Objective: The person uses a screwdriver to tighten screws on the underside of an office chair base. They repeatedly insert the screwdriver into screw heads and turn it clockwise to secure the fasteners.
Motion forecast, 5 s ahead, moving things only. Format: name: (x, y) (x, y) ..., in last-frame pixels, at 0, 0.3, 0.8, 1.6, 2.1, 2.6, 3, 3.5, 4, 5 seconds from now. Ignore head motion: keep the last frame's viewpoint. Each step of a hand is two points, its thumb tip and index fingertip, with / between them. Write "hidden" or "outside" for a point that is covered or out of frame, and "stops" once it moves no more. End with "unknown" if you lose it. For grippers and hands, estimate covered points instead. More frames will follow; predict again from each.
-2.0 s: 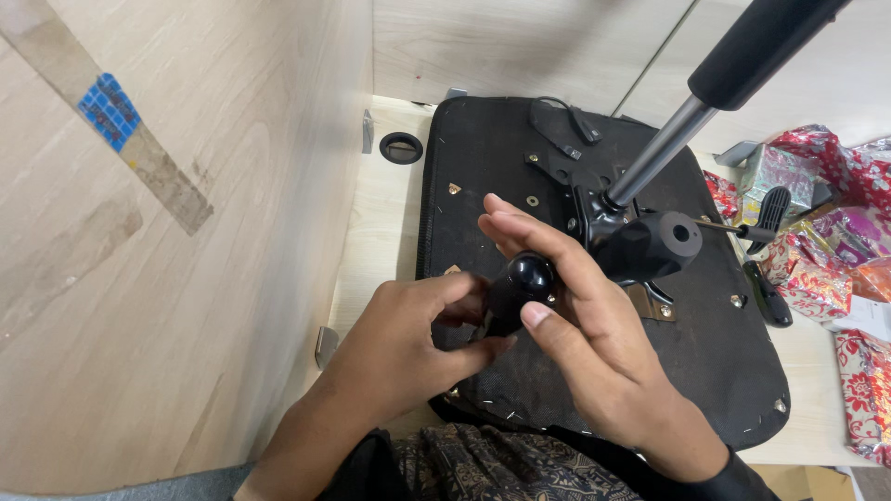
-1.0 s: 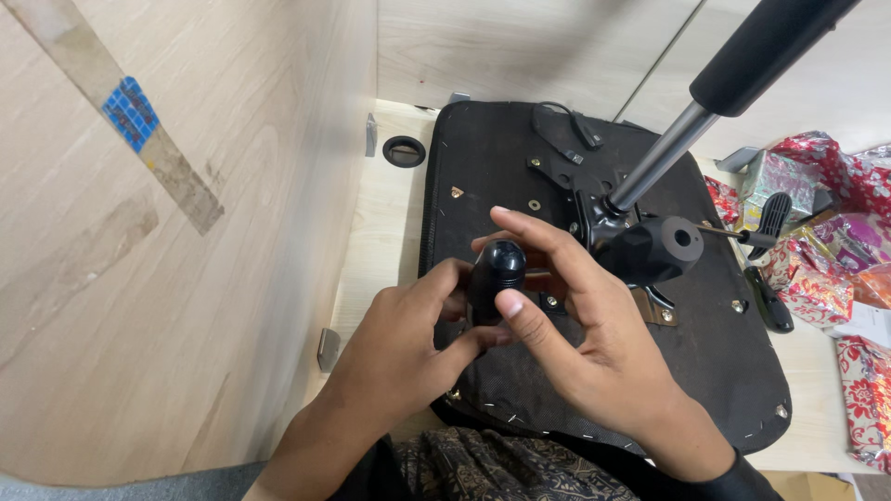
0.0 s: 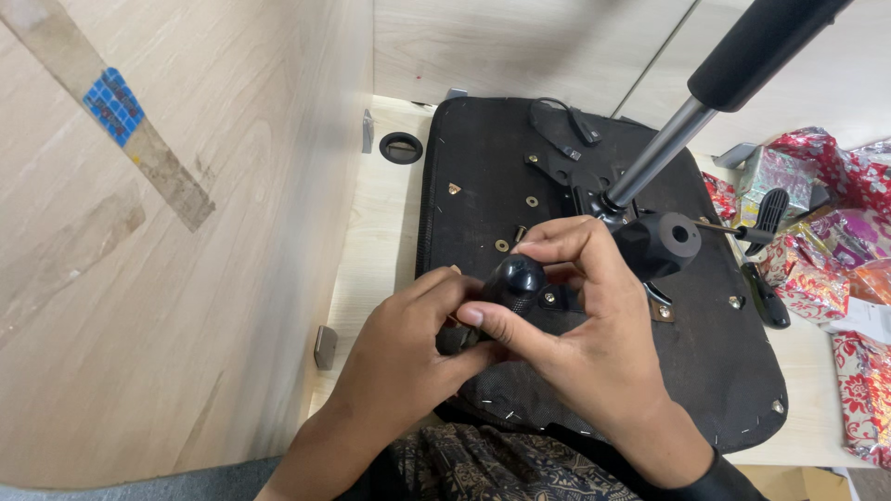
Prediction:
black-handled screwdriver: (511, 291) (494, 272) (485, 289) (497, 280) (492, 292) (476, 300) (503, 300) (578, 307) (540, 315) (524, 307)
left hand: (512, 350)/(485, 305) (496, 330)/(494, 247) (513, 342)/(489, 294) (503, 338)/(495, 283) (492, 337)/(493, 300) (519, 336)/(516, 320) (536, 341)/(538, 331) (550, 383)/(552, 374) (575, 340)/(557, 309) (542, 335)/(541, 327)
right hand: (477, 313)/(533, 264) (509, 290)/(501, 214) (489, 304)/(482, 241) (470, 302)/(520, 247) (506, 311)/(470, 233) (465, 328)/(467, 257) (502, 310)/(461, 237) (607, 230)/(592, 336) (595, 195)/(557, 276) (529, 193)/(529, 254)

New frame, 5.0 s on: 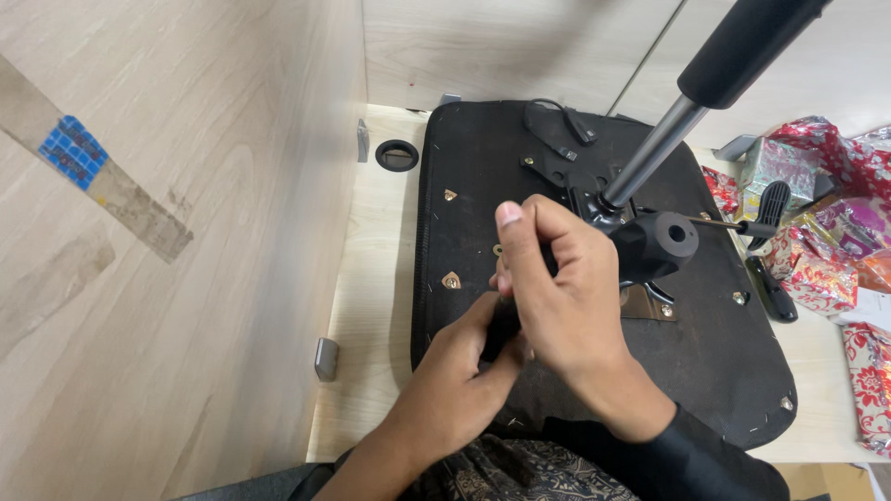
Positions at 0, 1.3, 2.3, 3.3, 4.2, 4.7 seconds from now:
black-handled screwdriver: (507, 317) (512, 304) (499, 309) (471, 346) (485, 338) (506, 345)
left hand: (528, 344)/(528, 335) (536, 351)/(526, 330) (512, 362)/(509, 345) (506, 366)/(501, 342) (509, 366)/(506, 363) (538, 387)/(514, 396)
right hand: (503, 203)/(508, 264) (464, 261)/(476, 332) (438, 278)/(473, 354) (450, 251)/(459, 336) (500, 234)/(485, 316) (468, 275)/(485, 375)

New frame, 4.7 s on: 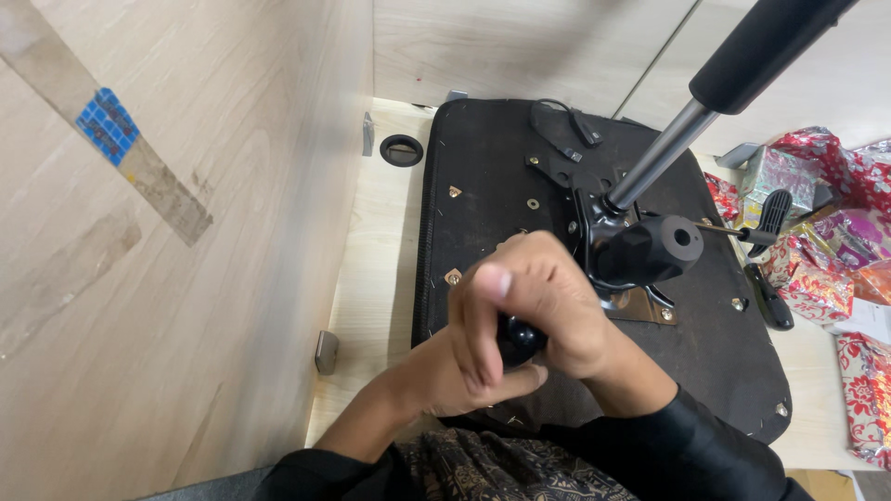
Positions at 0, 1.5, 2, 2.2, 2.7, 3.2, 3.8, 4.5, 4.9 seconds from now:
black-handled screwdriver: (517, 340) (497, 331) (501, 334) (528, 348) (503, 321) (477, 286) (482, 321) (486, 334) (497, 333)
left hand: (543, 383)/(518, 391) (517, 353)/(506, 346) (516, 353)/(511, 358) (544, 386)/(545, 367) (526, 375)/(515, 324) (498, 331)/(497, 316) (508, 362)/(516, 328) (522, 343)/(512, 338) (526, 347)/(527, 298)
right hand: (490, 266)/(500, 366) (535, 215)/(514, 299) (493, 249)/(500, 323) (494, 286)/(522, 367) (534, 219)/(508, 291) (487, 257)/(455, 246) (434, 348)/(476, 305) (488, 275)/(482, 316) (501, 269)/(490, 315)

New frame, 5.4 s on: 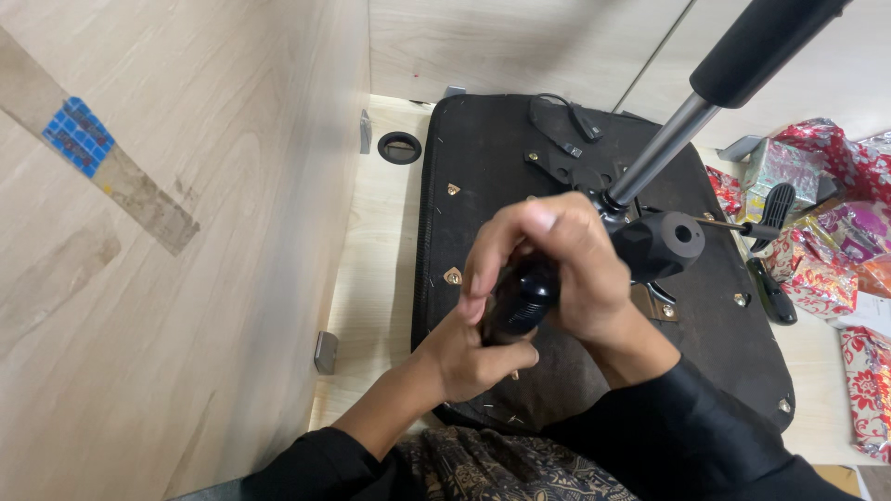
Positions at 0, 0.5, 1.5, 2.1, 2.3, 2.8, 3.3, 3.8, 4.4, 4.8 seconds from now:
black-handled screwdriver: (519, 301) (531, 294) (516, 313) (532, 287) (526, 291) (531, 301) (501, 304) (502, 308) (558, 336) (561, 319)
left hand: (530, 358)/(506, 356) (536, 344)/(511, 356) (543, 348)/(538, 321) (516, 351)/(511, 321) (509, 347)/(510, 314) (505, 353)/(516, 306) (533, 345)/(521, 321) (533, 342)/(523, 322) (538, 386)/(534, 376) (548, 381)/(548, 354)
right hand: (530, 209)/(498, 291) (510, 208)/(541, 310) (520, 220)/(520, 279) (579, 220)/(508, 216) (565, 266)/(496, 235) (526, 320)/(506, 280) (488, 326)/(482, 293) (485, 335)/(480, 294) (582, 287)/(549, 350) (571, 234)/(568, 336)

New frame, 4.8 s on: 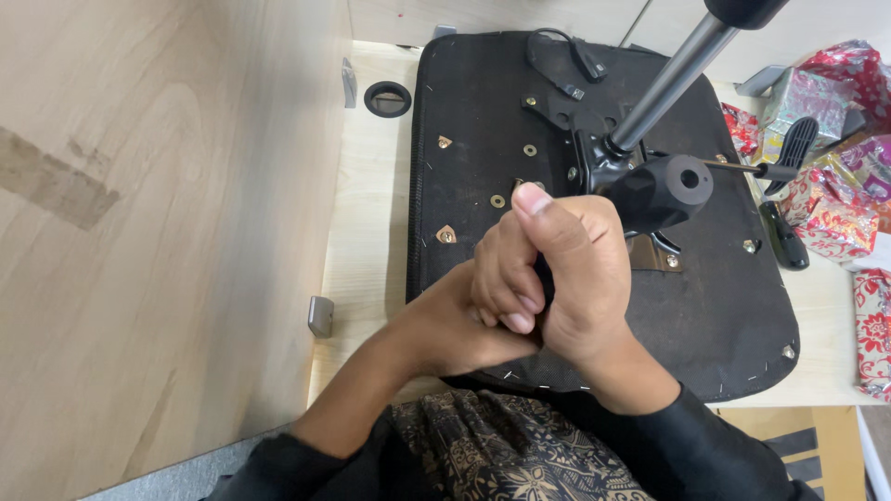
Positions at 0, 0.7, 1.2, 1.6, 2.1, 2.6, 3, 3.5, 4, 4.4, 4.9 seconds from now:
black-handled screwdriver: (542, 283) (483, 319) (545, 330) (495, 324) (490, 341) (528, 295) (538, 279) (501, 285) (528, 334) (516, 309) (477, 338)
left hand: (533, 348)/(534, 320) (528, 332)/(515, 321) (519, 389)/(521, 370) (525, 353)/(502, 309) (524, 341)/(504, 330) (525, 368)/(495, 356) (540, 343)/(522, 322) (517, 324)/(499, 327) (523, 383)/(497, 380) (536, 346)/(514, 329) (523, 348)/(505, 350)
right hand: (541, 187)/(544, 302) (511, 223)/(475, 303) (495, 261)/(549, 353) (534, 196)/(522, 299) (479, 247)/(484, 339) (468, 277)/(501, 339) (487, 230)/(531, 321) (436, 233)/(457, 315) (481, 285)/(531, 358) (497, 208)/(518, 309) (470, 235)/(478, 321)

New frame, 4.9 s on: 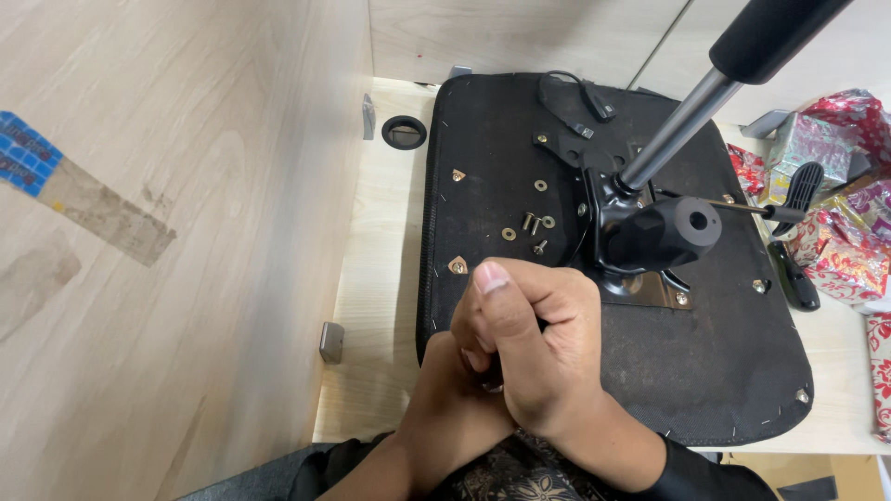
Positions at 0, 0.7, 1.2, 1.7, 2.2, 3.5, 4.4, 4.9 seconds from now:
black-handled screwdriver: (494, 366) (504, 359) (509, 347) (545, 320) (505, 356) (490, 322) (484, 334) (496, 326)
small metal screw: hidden hidden hidden hidden hidden (444, 393) (455, 398) (462, 401)
left hand: (537, 377)/(519, 378) (533, 372)/(517, 357) (526, 394)/(531, 334) (547, 391)/(538, 379) (499, 384)/(497, 344) (503, 374)/(488, 316) (499, 362)/(486, 346) (503, 365)/(510, 334)
right hand: (495, 267)/(498, 350) (485, 255)/(521, 347) (529, 256)/(503, 329) (496, 299)/(534, 367) (495, 278)/(495, 360) (456, 371)/(482, 296) (503, 350)/(466, 296) (476, 366)/(512, 261)

